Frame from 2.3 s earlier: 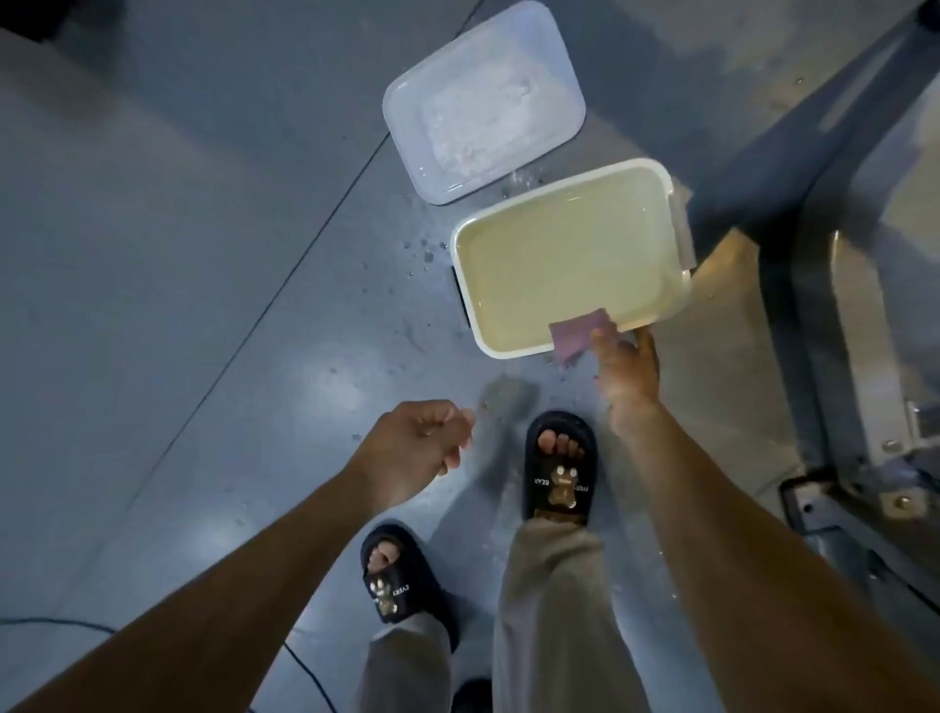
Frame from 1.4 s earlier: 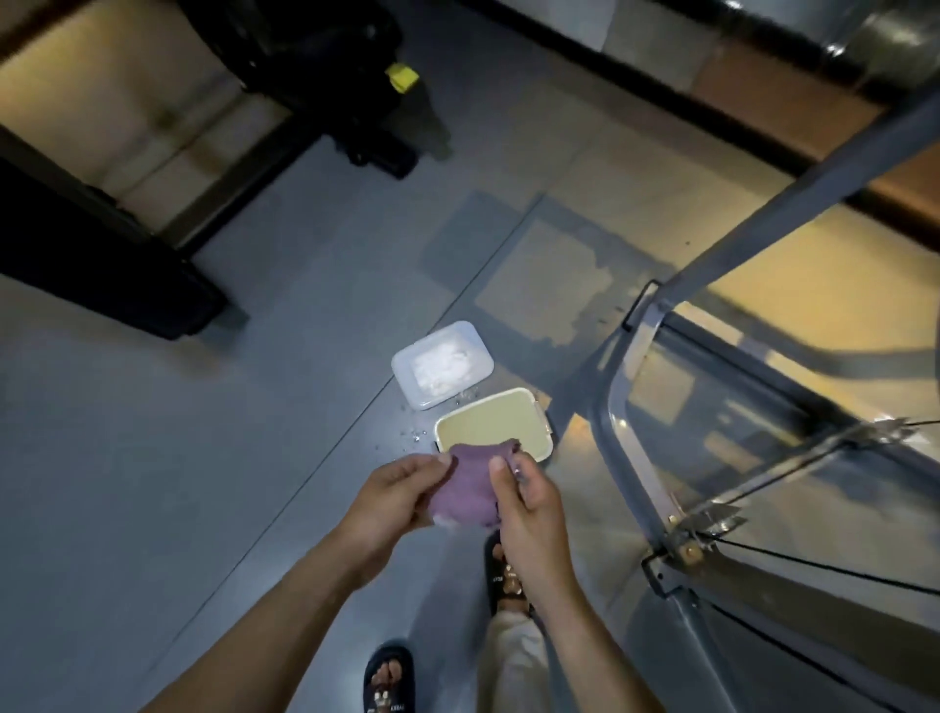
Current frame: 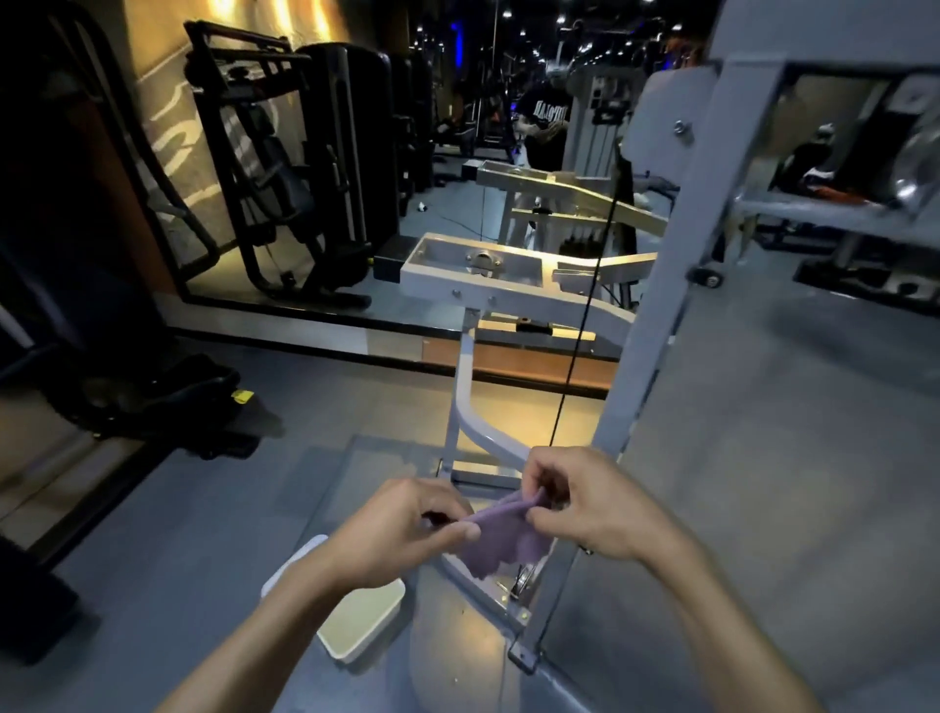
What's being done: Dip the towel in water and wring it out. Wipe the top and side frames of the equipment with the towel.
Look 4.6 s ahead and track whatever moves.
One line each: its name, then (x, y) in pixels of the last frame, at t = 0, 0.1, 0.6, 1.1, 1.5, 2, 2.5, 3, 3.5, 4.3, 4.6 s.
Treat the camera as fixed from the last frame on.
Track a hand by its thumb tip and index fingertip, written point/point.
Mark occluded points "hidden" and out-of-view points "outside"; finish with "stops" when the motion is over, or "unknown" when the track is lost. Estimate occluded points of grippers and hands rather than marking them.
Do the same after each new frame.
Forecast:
small purple towel: (504, 535) (542, 524) (617, 512) (655, 553) (758, 529) outside outside outside outside outside outside
left hand: (484, 529)/(470, 543) (520, 527)/(510, 539) (597, 521)/(594, 534) (644, 535)/(644, 531) (778, 527)/(751, 517) outside outside outside outside outside outside
right hand: (535, 515)/(531, 502) (562, 494)/(555, 470) (630, 453)/(609, 425) (710, 488)/(712, 460) (802, 543)/(727, 524) outside outside outside outside outside outside

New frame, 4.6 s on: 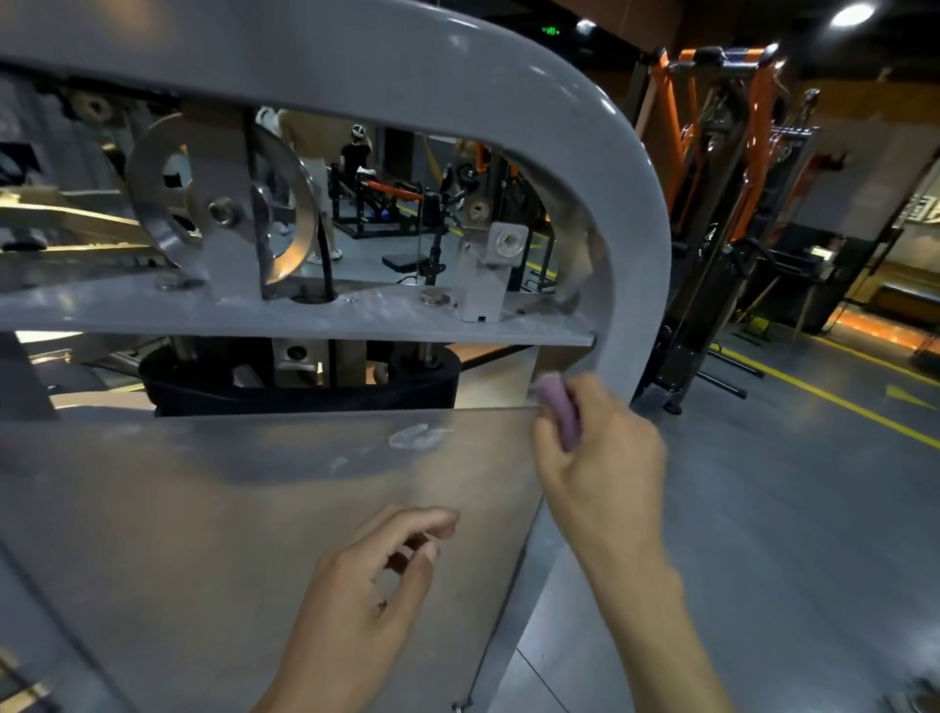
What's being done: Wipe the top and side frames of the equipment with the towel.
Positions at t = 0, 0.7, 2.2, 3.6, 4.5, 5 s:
small purple towel: (558, 407) (554, 439) (561, 452) (474, 428) (398, 429) (256, 411)
left hand: (428, 546)/(459, 527) (474, 565)/(504, 547) (407, 600)/(434, 565) (287, 548)/(313, 533) (269, 548)/(297, 532) (216, 550)/(238, 535)
right hand: (550, 408)/(560, 421) (540, 446)/(540, 425) (549, 463)/(572, 435) (475, 427)/(447, 401) (409, 428)/(377, 401) (282, 428)/(240, 396)

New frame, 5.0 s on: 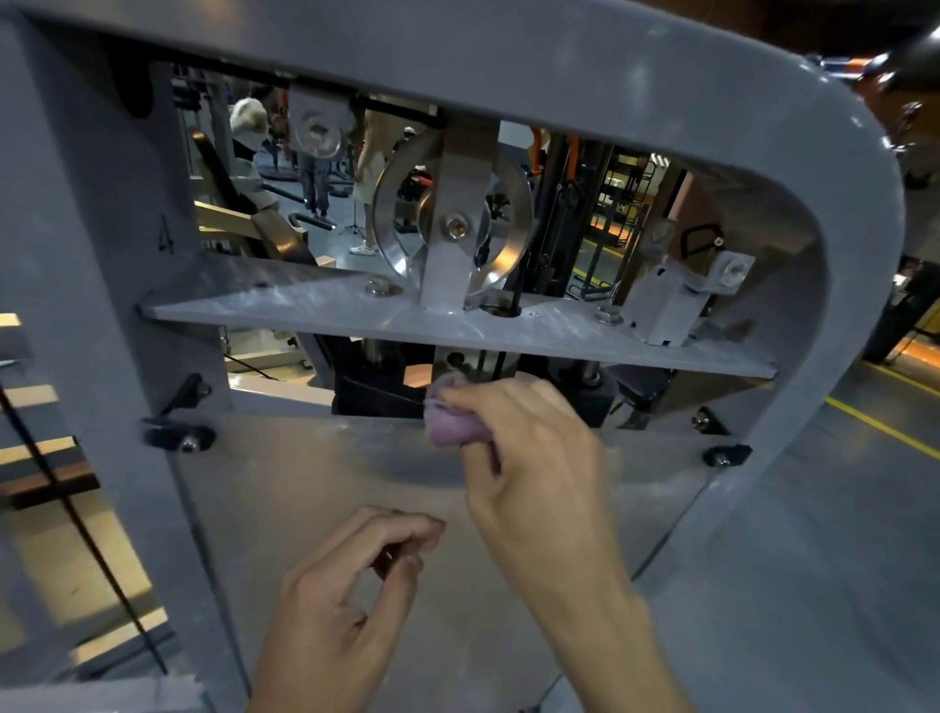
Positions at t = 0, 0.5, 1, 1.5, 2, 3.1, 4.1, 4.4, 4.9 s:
small purple towel: (455, 418) (407, 415) (456, 404) (441, 393) (405, 394) (215, 463) (117, 512) (117, 471) (106, 496)
left hand: (407, 548)/(438, 538) (327, 547)/(355, 539) (234, 566)/(268, 551) (191, 565)/(217, 543) (176, 553)/(191, 512) (190, 541)/(197, 500) (173, 577)/(172, 538) (157, 570)/(170, 542) (147, 586)/(165, 570)
right hand: (476, 436)/(444, 403) (448, 450)/(402, 407) (458, 421)/(428, 390) (449, 412)/(425, 383) (409, 414)/(387, 378) (229, 458)/(209, 425) (127, 501)/(128, 466) (160, 464)/(129, 425) (131, 491)/(116, 453)

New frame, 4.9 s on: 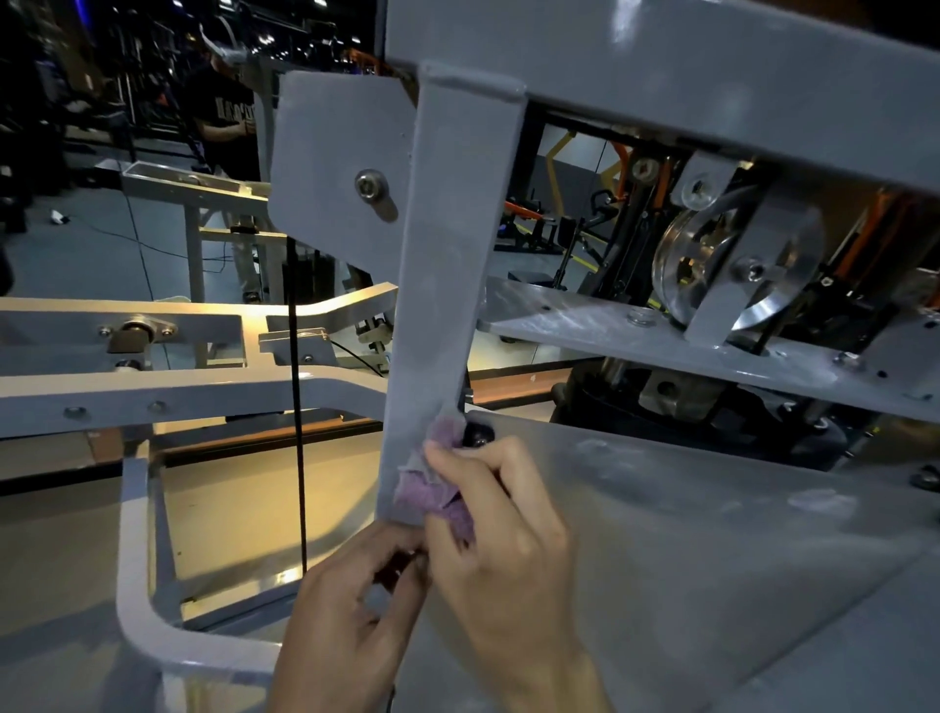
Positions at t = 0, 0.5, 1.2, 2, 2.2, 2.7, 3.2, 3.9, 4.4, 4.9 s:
small purple towel: (435, 481) (515, 534) (647, 605) (907, 705) outside outside outside outside (938, 696) outside
left hand: (424, 563)/(448, 552) (429, 538)/(453, 527) (634, 603)/(593, 565) (905, 637)/(889, 652) outside outside outside outside (919, 672)/(910, 668) (903, 667)/(905, 668)
right hand: (455, 479)/(439, 445) (513, 511)/(516, 484) (675, 598)/(667, 569) outside outside/(931, 650) outside outside outside outside outside

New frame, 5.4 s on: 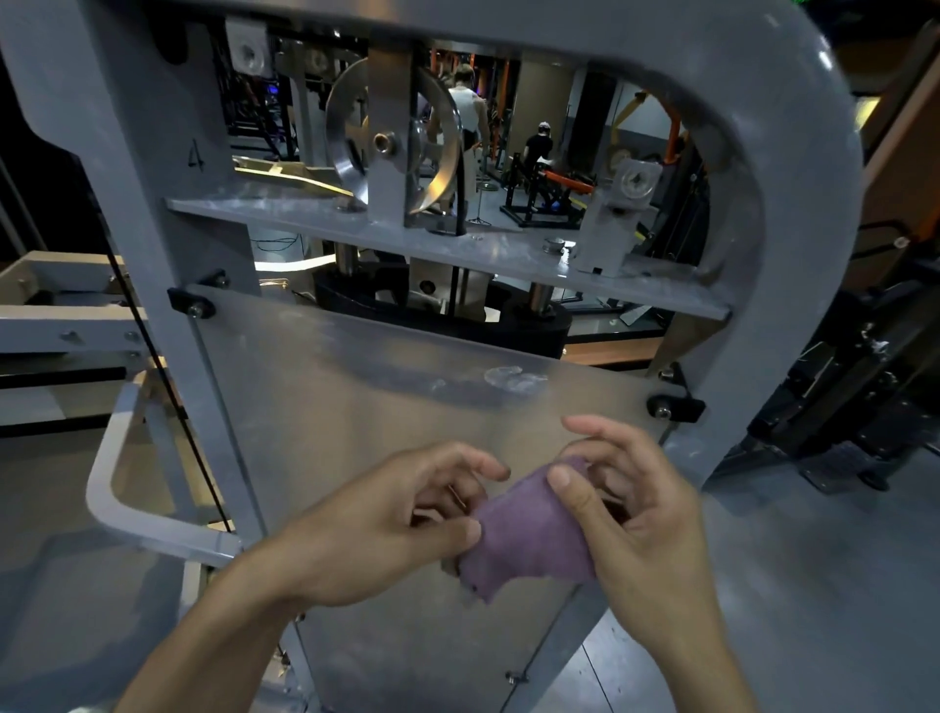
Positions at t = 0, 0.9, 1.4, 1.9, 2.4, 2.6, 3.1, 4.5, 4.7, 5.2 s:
small purple towel: (529, 535) (556, 557) (552, 523) (640, 449) (607, 404) (650, 416) (625, 410) (556, 384) (518, 376) (458, 366)
left hand: (474, 526)/(499, 483) (511, 493)/(545, 514) (519, 532)/(532, 538) (458, 477)/(473, 478) (399, 443)/(416, 446) (393, 426)/(412, 431) (365, 418)/(391, 420) (296, 391)/(332, 362) (280, 391)/(318, 365) (227, 387)/(265, 360)
right hand: (555, 474)/(570, 426) (580, 553)/(569, 536) (567, 587)/(490, 522) (640, 433)/(657, 426) (592, 408)/(619, 376) (642, 420)/(662, 395) (619, 415)/(640, 390) (562, 391)/(561, 360) (516, 381)/(528, 349) (460, 374)/(472, 341)

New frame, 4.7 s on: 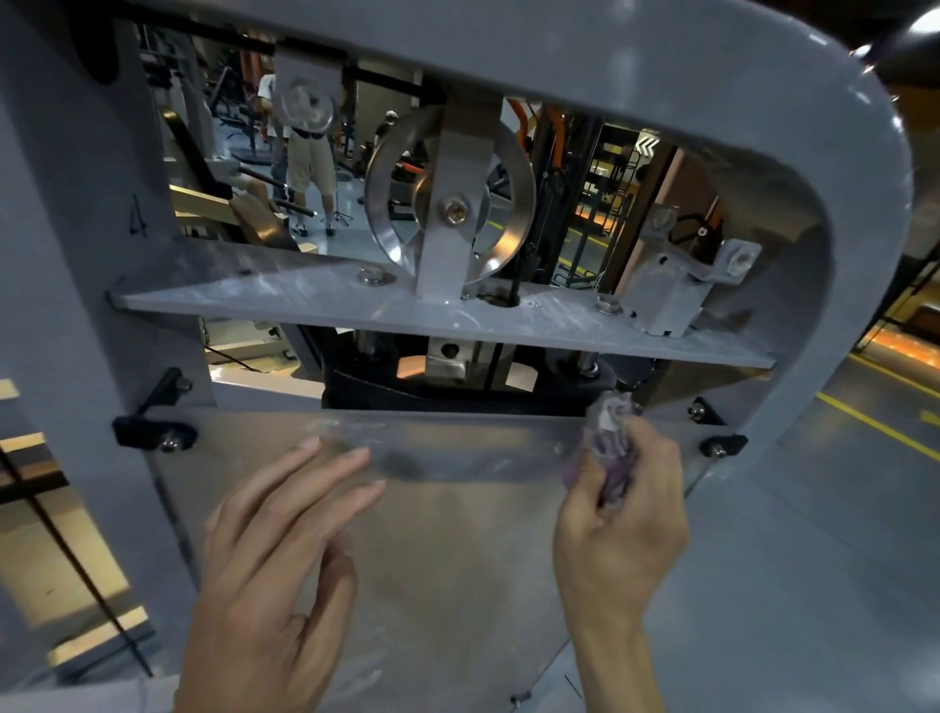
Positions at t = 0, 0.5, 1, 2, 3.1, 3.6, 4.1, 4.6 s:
small purple towel: (605, 450) (549, 453) (508, 451) (393, 451) (271, 440) (216, 445) (193, 445) (201, 438)
left hand: (335, 530)/(379, 485) (254, 546)/(304, 495) (195, 557)/(249, 506) (127, 586)/(164, 504) (140, 562)/(146, 509) (117, 552)/(136, 510) (118, 550)/(124, 513) (113, 549)/(133, 519)
right hand: (598, 454)/(616, 422) (551, 460)/(564, 424) (515, 458)/(522, 425) (401, 463)/(409, 420) (293, 456)/(284, 420) (245, 449)/(238, 414) (211, 453)/(205, 423) (219, 432)/(203, 398)

